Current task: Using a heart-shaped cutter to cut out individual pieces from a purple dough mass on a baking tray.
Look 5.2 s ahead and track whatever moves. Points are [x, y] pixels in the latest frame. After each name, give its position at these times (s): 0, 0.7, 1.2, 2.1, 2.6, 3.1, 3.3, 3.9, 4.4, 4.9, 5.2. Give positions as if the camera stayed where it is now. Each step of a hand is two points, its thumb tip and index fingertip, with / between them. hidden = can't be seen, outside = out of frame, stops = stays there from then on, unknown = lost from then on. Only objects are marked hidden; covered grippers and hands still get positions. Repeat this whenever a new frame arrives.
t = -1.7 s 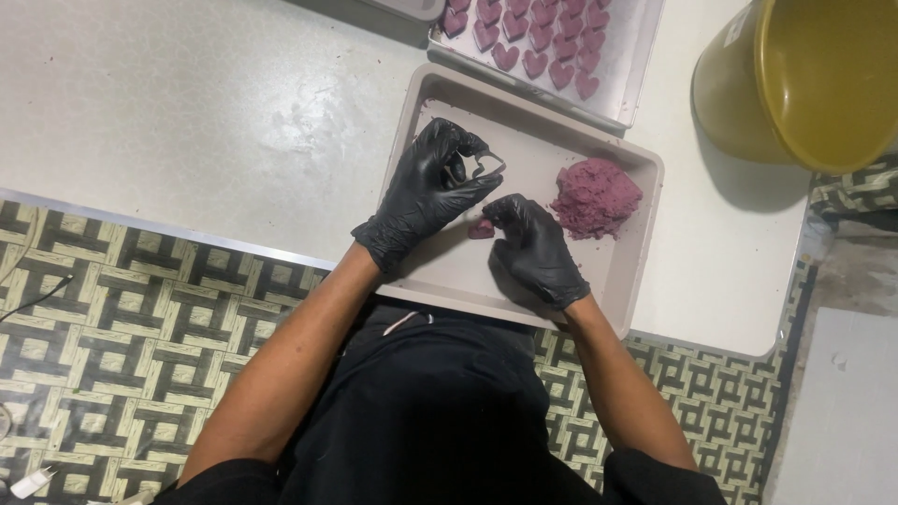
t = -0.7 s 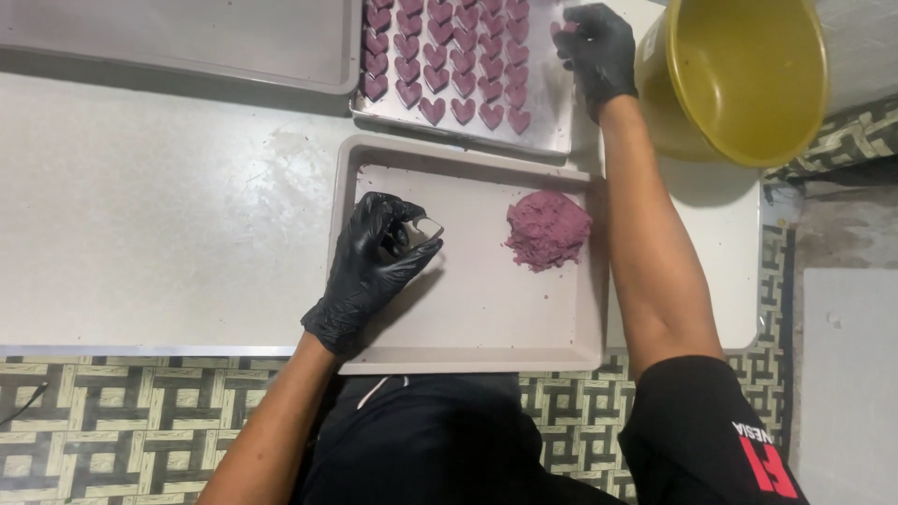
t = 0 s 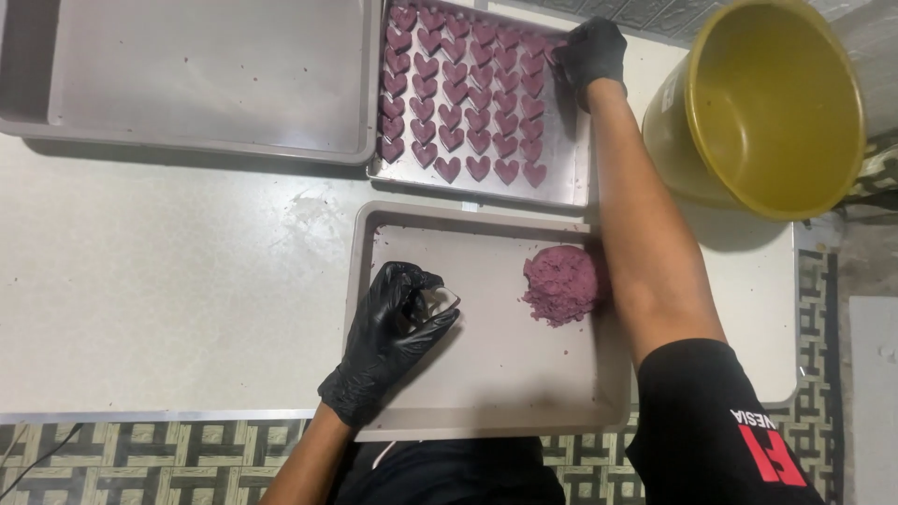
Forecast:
heart-shaped metal cutter: [439, 300] [462, 321] [465, 337] [472, 341] [471, 339] [468, 337] stops
purple dough heart: [553, 55] [589, 86] hidden hidden hidden hidden hidden hidden hidden hidden hidden
purple dough heart: hidden hidden hidden hidden hidden hidden hidden [491, 338] [478, 332] [465, 333] [465, 336]
left hand: [458, 318]/[442, 288] [475, 340]/[461, 309] [464, 354]/[453, 339] [471, 352]/[459, 344] [468, 356]/[458, 341] [465, 362]/[457, 337] [467, 363]/[457, 339] [469, 361]/[455, 333] [451, 355]/[448, 352] [454, 352]/[449, 354] [458, 358]/[449, 351]
right hand: [562, 60]/[571, 51] [620, 195]/[605, 180] [607, 314]/[621, 265] [585, 305]/[597, 289] [604, 313]/[619, 289] [594, 318]/[614, 292] [583, 315]/[591, 293] [487, 347]/[480, 317] [471, 336]/[467, 317] [468, 337]/[463, 323] [501, 351]/[492, 320]

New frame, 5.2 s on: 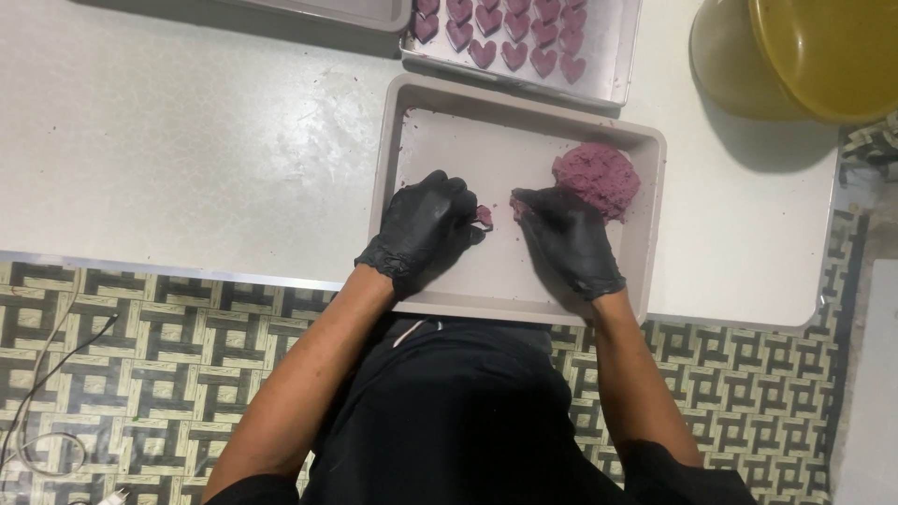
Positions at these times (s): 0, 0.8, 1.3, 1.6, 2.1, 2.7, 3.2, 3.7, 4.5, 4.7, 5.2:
left hand: [476, 238]/[468, 229] [479, 243]/[478, 227] [482, 237]/[475, 232] [482, 247]/[481, 228] [473, 237]/[484, 216] [471, 234]/[474, 231] [484, 271]/[480, 224] [482, 278]/[484, 221] [472, 288]/[481, 240] [477, 285]/[488, 236] [474, 290]/[473, 242]
right hand: [519, 233]/[511, 204] [494, 231]/[493, 220] [493, 245]/[486, 233] [517, 235]/[518, 221] [495, 226]/[496, 210] [491, 221]/[484, 213] [505, 245]/[491, 226] [498, 241]/[496, 221] [511, 234]/[500, 220] [509, 244]/[490, 217] [490, 245]/[493, 221]

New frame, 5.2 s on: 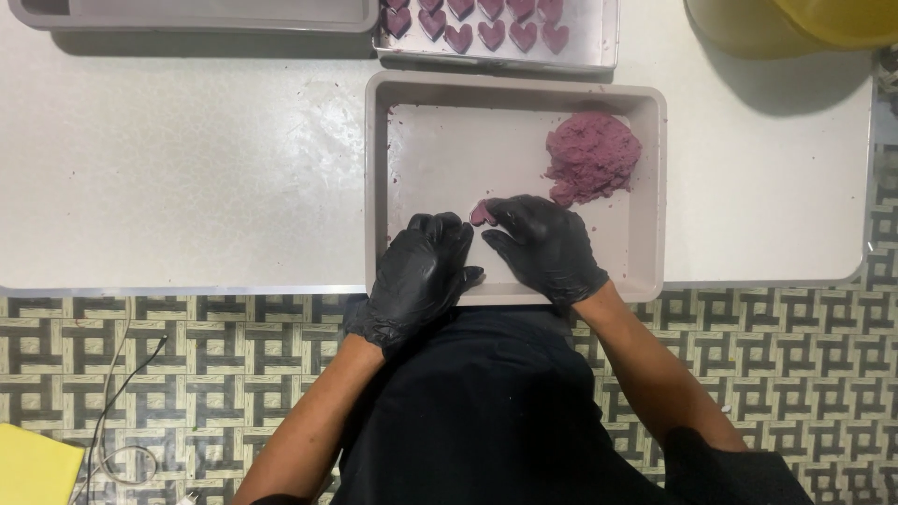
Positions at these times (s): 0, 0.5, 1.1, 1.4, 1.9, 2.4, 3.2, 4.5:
small purple dough scrap: hidden hidden hidden hidden [557, 196] [538, 199] [506, 206] [488, 182]
left hand: [478, 280]/[471, 232] [477, 279]/[467, 223] [477, 269]/[470, 220] [490, 269]/[492, 205] [477, 261]/[471, 193] [484, 277]/[481, 216] [481, 270]/[470, 219] [482, 272]/[470, 216]
right hand: [487, 233]/[487, 208] [474, 220]/[468, 208] [469, 218]/[477, 205] [541, 184]/[542, 175] [553, 203]/[552, 188] [484, 218]/[477, 203] [510, 203]/[502, 192] [489, 186]/[479, 171]

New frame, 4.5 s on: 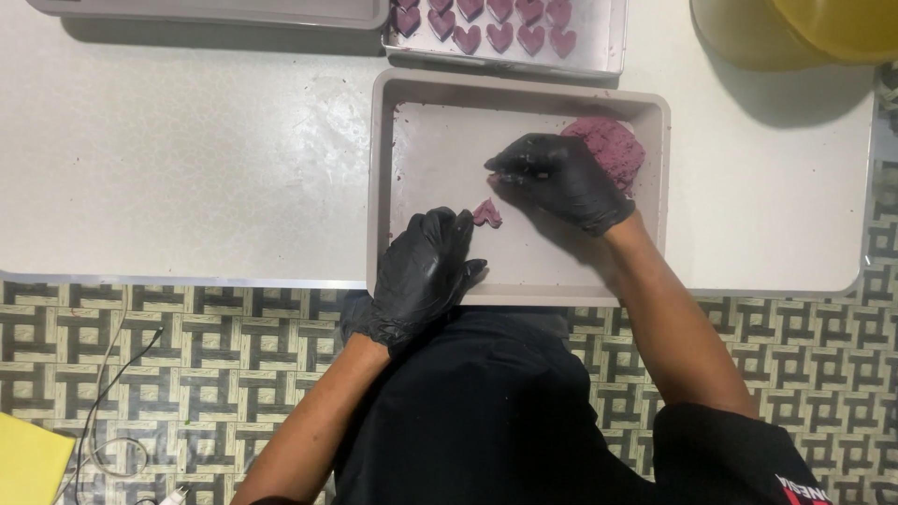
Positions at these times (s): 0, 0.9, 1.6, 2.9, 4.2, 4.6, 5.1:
small purple dough scrap: [494, 180] [518, 167] stops
left hand: [484, 271]/[473, 215] [496, 274]/[492, 209] [495, 277]/[474, 211] [492, 274]/[481, 215] [491, 276]/[478, 222] [490, 275]/[477, 221] [494, 278]/[484, 212]
right hand: [494, 184]/[485, 169] [500, 209]/[494, 207] [496, 205]/[495, 214] [487, 199]/[474, 198] [480, 220]/[486, 205] [489, 212]/[485, 209] [506, 222]/[494, 207]

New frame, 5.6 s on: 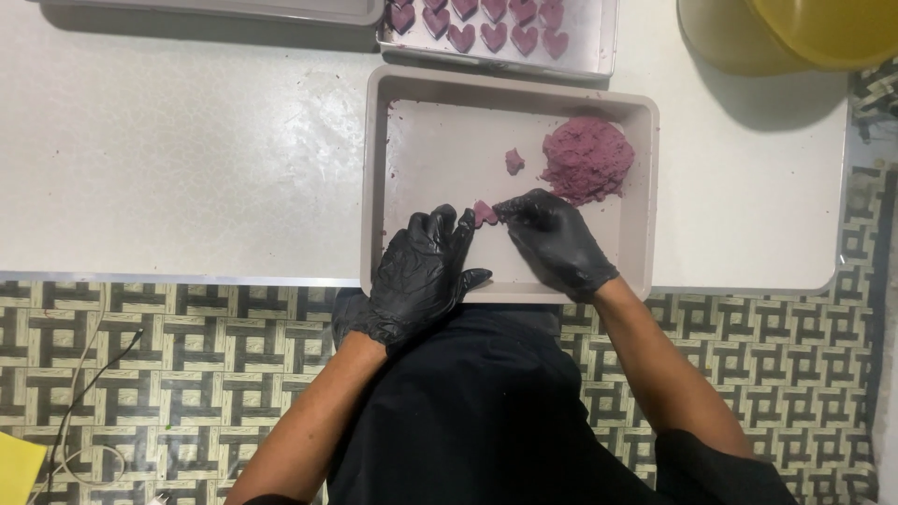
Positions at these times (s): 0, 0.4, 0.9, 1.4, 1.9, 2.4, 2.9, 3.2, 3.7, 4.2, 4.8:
left hand: [487, 275]/[475, 211] [488, 275]/[476, 210] [488, 273]/[469, 212] [488, 274]/[466, 216] [491, 271]/[462, 212] [495, 290]/[483, 223] [485, 268]/[460, 216] [488, 266]/[474, 207] [491, 265]/[469, 201] [496, 275]/[485, 217] [482, 275]/[457, 224]
right hand: [510, 229]/[496, 212] [520, 234]/[486, 214] [505, 219]/[476, 201] [492, 223]/[468, 205] [489, 242]/[472, 219] [509, 223]/[477, 211] [496, 235]/[485, 190] [483, 226]/[468, 196] [486, 212]/[479, 199] [503, 219]/[497, 214] [481, 247]/[465, 202]

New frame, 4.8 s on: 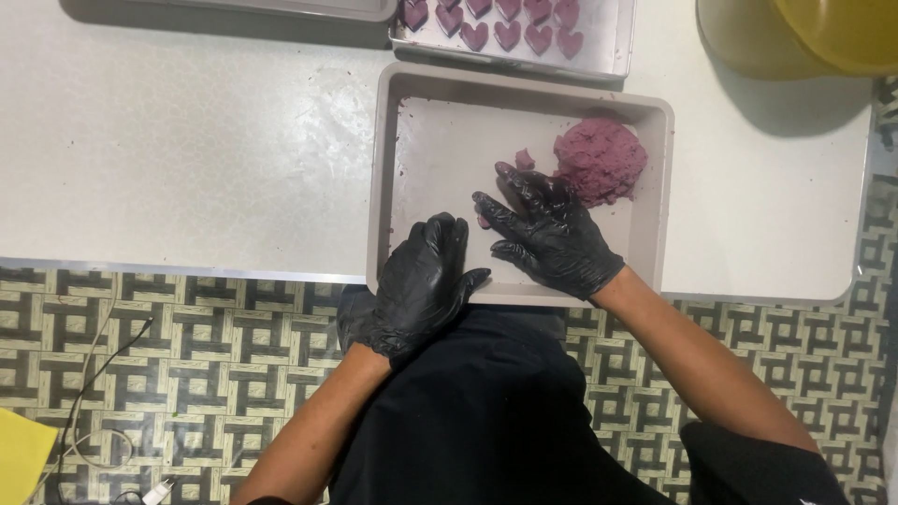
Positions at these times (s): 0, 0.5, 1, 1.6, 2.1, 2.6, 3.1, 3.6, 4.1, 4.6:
left hand: [490, 274]/[466, 222] [479, 266]/[458, 213] [481, 267]/[462, 214] [484, 246]/[483, 191] [481, 239]/[480, 189] [484, 232]/[487, 192] [481, 228]/[487, 209] [486, 224]/[480, 217] stops
right hand: [489, 246]/[475, 200] [500, 257]/[477, 222] [504, 244]/[483, 207] [516, 244]/[508, 197] [502, 248]/[482, 204] [508, 230]/[502, 181] [504, 213]/[501, 203] [508, 214]/[506, 208] [510, 214]/[504, 206] [509, 215]/[499, 203]

